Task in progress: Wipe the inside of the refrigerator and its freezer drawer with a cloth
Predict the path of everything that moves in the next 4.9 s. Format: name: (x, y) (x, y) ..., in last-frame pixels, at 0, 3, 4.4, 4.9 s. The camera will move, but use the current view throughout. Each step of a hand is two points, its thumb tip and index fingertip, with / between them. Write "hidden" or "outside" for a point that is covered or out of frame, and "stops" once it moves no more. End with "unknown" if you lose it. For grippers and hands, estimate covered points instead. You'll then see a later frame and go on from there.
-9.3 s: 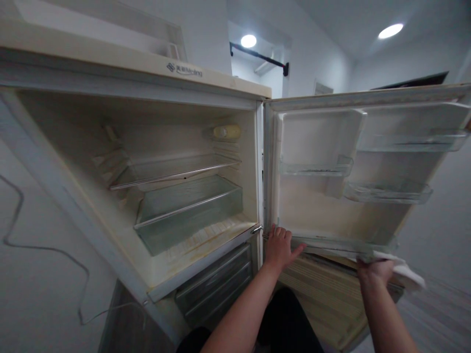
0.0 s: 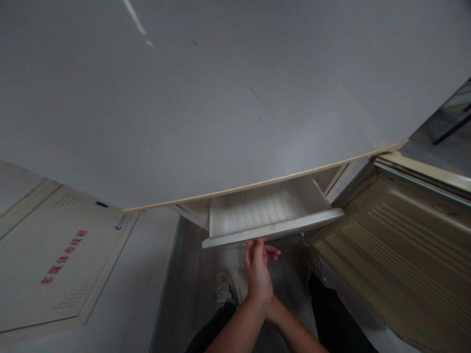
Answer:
white cloth: hidden (264, 216) (232, 203) (224, 208)
left hand: (260, 238)/(266, 239) (225, 248)/(219, 232) (221, 248)/(224, 236) (222, 247)/(224, 234)

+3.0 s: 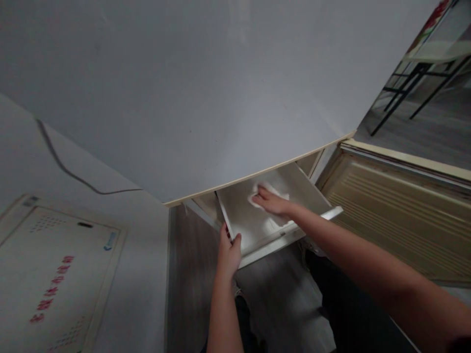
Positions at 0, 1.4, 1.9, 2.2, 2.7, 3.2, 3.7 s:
white cloth: (268, 200) (234, 197) (230, 201) (231, 205) (259, 191) (263, 204) (250, 212)
right hand: (242, 206)/(242, 198) (231, 197)/(229, 197) (222, 203)/(218, 220) (224, 214)/(226, 208) (255, 204)/(259, 185) (257, 214)/(261, 187) (256, 232)/(244, 206)

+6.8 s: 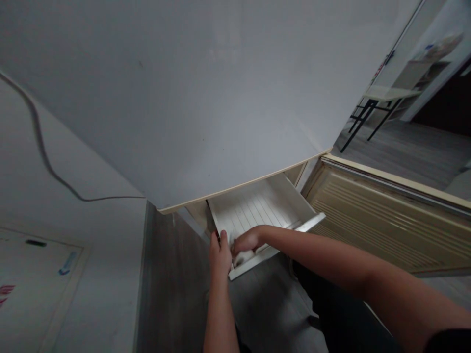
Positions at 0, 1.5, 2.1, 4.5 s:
white cloth: (241, 253) (290, 215) (256, 255) (326, 225)
right hand: (228, 257)/(230, 262) (300, 218)/(301, 221) (234, 287)/(227, 268) (319, 220)/(305, 210)

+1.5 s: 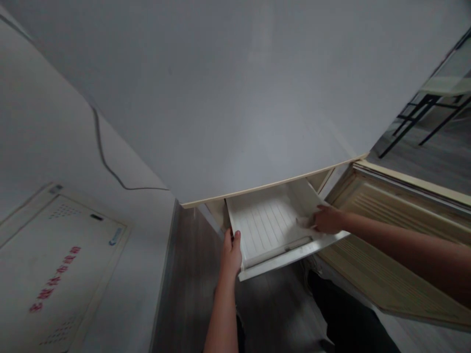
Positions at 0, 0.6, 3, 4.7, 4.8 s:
white cloth: (309, 224) (268, 260) (352, 241) (283, 227) (258, 225)
left hand: (237, 231)/(234, 226) (241, 233)/(240, 230) (240, 230)/(237, 226) (210, 237)/(221, 239) (202, 240)/(213, 239)
right hand: (321, 228)/(321, 231) (243, 288)/(238, 267) (343, 233)/(327, 221) (257, 247)/(255, 235) (240, 249)/(236, 238)

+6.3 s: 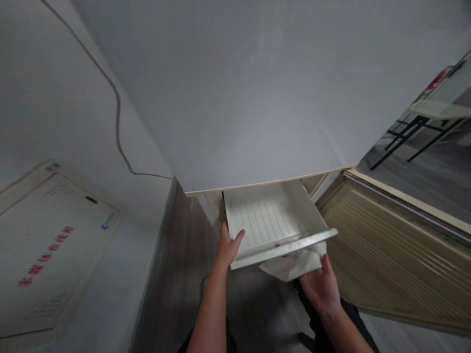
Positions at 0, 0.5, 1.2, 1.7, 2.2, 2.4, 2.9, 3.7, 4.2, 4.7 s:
white cloth: (296, 264) (329, 240) (272, 266) (303, 256) (233, 286) (281, 262) (315, 251) (272, 251) (284, 240) hidden
white freezer drawer: (272, 220) (270, 220) (271, 219) (272, 220) (272, 219) (272, 220) (271, 219) (268, 212) (267, 209) (267, 200)
left hand: (243, 229)/(232, 221) (242, 227)/(232, 220) (242, 227)/(232, 220) (242, 227)/(232, 220) (241, 227)/(232, 220) (241, 227)/(232, 220) (241, 226)/(232, 219) (216, 234)/(223, 227) (246, 243)/(242, 230) (258, 240)/(252, 218)
right hand: (325, 253)/(303, 248) (315, 239)/(323, 236) (281, 263)/(275, 253) (314, 238)/(308, 230) (252, 262)/(241, 261) (289, 249)/(282, 239) (303, 253)/(296, 246) (263, 250)/(262, 241) (265, 240)/(269, 231) unknown

